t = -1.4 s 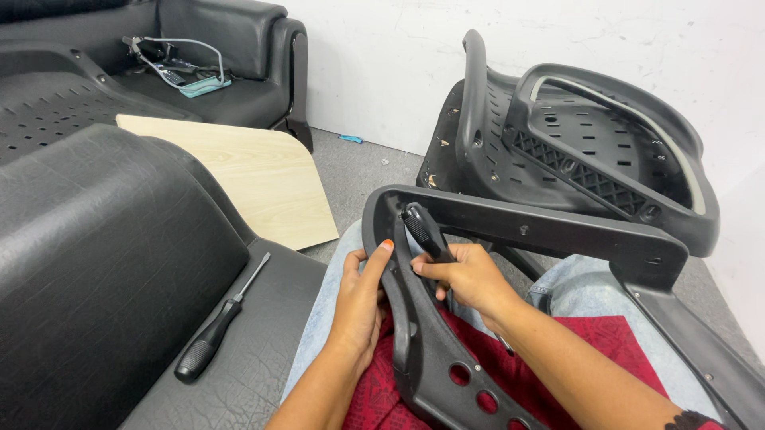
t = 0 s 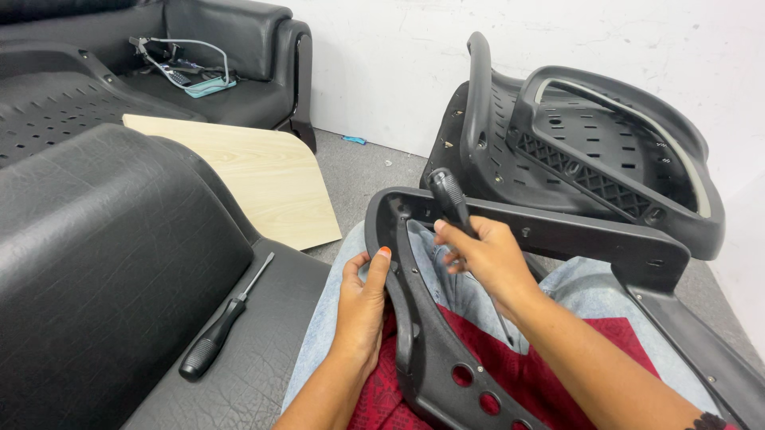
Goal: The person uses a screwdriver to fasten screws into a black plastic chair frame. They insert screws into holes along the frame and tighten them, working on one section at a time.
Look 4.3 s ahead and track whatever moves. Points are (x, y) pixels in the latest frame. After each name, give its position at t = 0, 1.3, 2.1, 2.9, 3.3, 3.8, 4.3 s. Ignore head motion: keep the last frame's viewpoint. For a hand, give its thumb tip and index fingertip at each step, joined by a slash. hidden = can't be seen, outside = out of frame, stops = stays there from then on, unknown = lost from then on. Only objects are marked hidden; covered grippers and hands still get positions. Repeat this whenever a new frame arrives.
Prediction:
black-handled screwdriver: (464, 227) (480, 171) (434, 198) (348, 224) (353, 236) (345, 236) (345, 235)
left hand: (382, 252)/(378, 253) (386, 247)/(380, 255) (416, 232)/(407, 230) (365, 241)/(378, 254) (373, 247)/(390, 261) stops
right hand: (441, 223)/(438, 239) (450, 191)/(457, 181) (426, 235)/(421, 216) (423, 275)/(423, 255) (418, 278)/(412, 264) (418, 274)/(416, 267) (410, 282)/(423, 271)

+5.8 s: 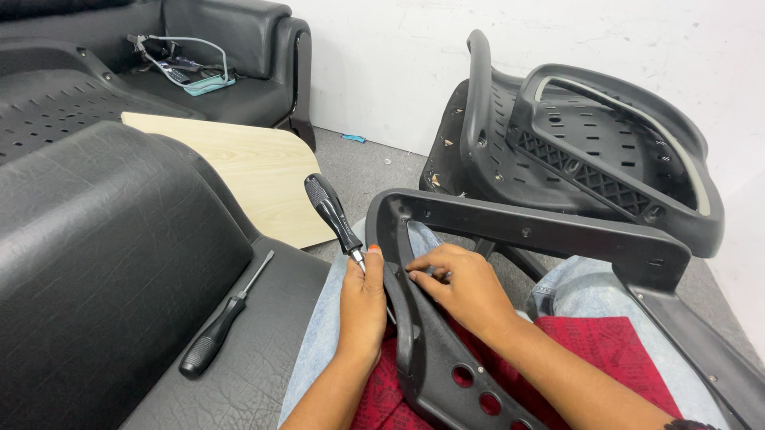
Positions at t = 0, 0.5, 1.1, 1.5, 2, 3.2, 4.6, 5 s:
black-handled screwdriver: (345, 235) (346, 243) (346, 247) (347, 244) (347, 244) (346, 246) (335, 249) (334, 264)
left hand: (372, 249)/(387, 257) (375, 250)/(389, 256) (373, 251)/(389, 249) (375, 252)/(387, 247) (374, 251)/(385, 246) (374, 254)/(385, 249) (366, 256)/(380, 263) (367, 267)/(384, 270)

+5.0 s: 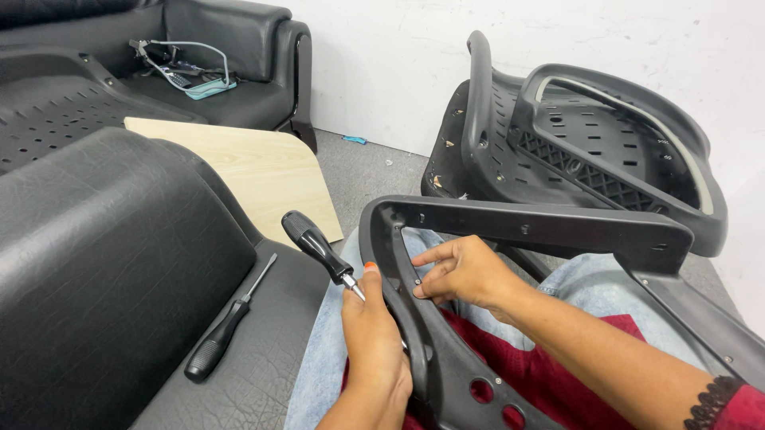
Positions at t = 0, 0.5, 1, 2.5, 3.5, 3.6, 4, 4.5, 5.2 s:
black-handled screwdriver: (335, 265) (338, 264) (430, 174) (477, 184) (434, 190) (426, 193) (442, 188) (426, 188) (442, 185)
left hand: (367, 268)/(385, 271) (357, 268)/(374, 280) (445, 234)/(430, 226) (397, 268)/(418, 276) (385, 268)/(410, 279) stops
right hand: (421, 290)/(415, 267) (424, 293)/(416, 277) (435, 188)/(427, 167) (467, 196)/(488, 157) (422, 211)/(443, 158) (412, 215)/(435, 156) (422, 204)/(457, 146) (412, 207)/(430, 161) (423, 193)/(431, 167)

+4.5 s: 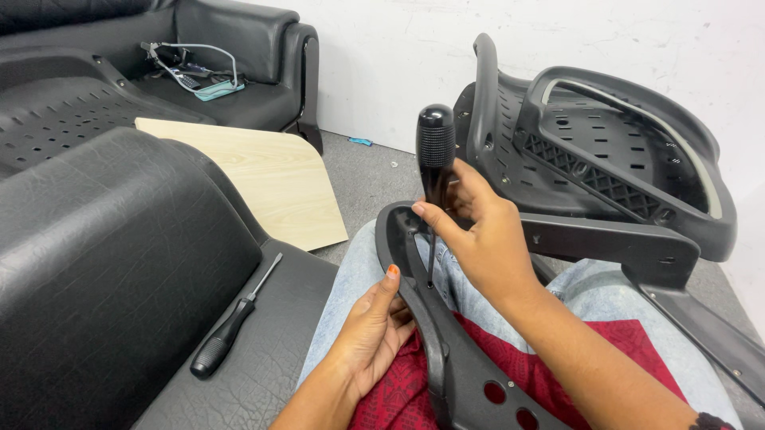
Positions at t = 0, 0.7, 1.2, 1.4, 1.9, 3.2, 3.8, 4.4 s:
black-handled screwdriver: (434, 189) (450, 186) (488, 177) (477, 176) (396, 165) (368, 243) (365, 255) (363, 258)
left hand: (392, 267)/(416, 277) (389, 265)/(417, 276) (421, 257)/(382, 214) (446, 251)/(433, 224) (401, 220)/(414, 230) (402, 274)/(393, 290) (405, 279)/(401, 297) (404, 282)/(397, 294)
right hand: (420, 207)/(438, 161) (432, 193)/(439, 168) (483, 170)/(483, 165) (469, 176)/(471, 164) (431, 280)/(436, 282) (444, 279)/(435, 279) (442, 280)/(437, 276) (436, 285)/(435, 286)

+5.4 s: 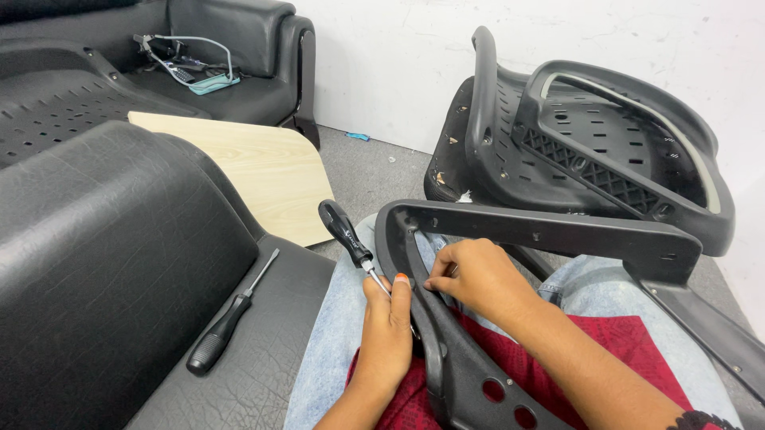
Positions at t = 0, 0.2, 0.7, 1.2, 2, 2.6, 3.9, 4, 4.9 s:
black-handled screwdriver: (361, 254) (361, 255) (362, 255) (362, 255) (359, 256) (359, 256) (376, 198) (401, 198) (503, 174)
left hand: (402, 279)/(394, 292) (401, 280)/(395, 293) (402, 279)/(396, 292) (401, 281)/(395, 294) (401, 280)/(399, 292) (402, 281)/(398, 293) (407, 253)/(391, 235) (424, 257)/(409, 245) (403, 265)/(385, 261)
right hand: (430, 284)/(439, 282) (429, 288)/(440, 284) (436, 282)/(429, 279) (438, 287)/(438, 281) (436, 285)/(427, 279) (434, 284)/(434, 278) (439, 220)/(422, 225) (440, 216)/(420, 217) (494, 179)/(494, 164)

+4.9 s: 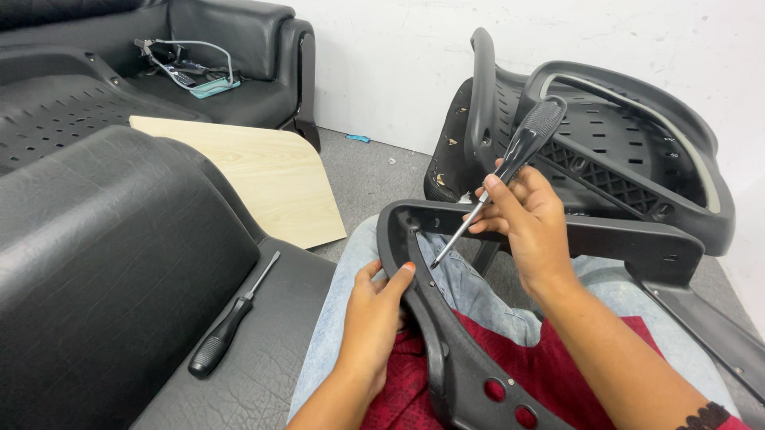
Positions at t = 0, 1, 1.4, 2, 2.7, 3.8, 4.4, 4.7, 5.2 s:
black-handled screwdriver: (502, 174) (470, 185) (464, 189) (454, 192) (430, 190) (451, 191) (431, 192) (414, 202) (459, 184)
left hand: (403, 266)/(385, 262) (412, 263)/(427, 277) stops
right hand: (493, 179)/(493, 165) (455, 209)/(464, 166) (450, 212)/(456, 174) (430, 217)/(446, 184) (418, 207)/(434, 194) (431, 209)/(441, 190) (425, 217)/(418, 191) (398, 233)/(424, 218) (460, 197)/(443, 180)

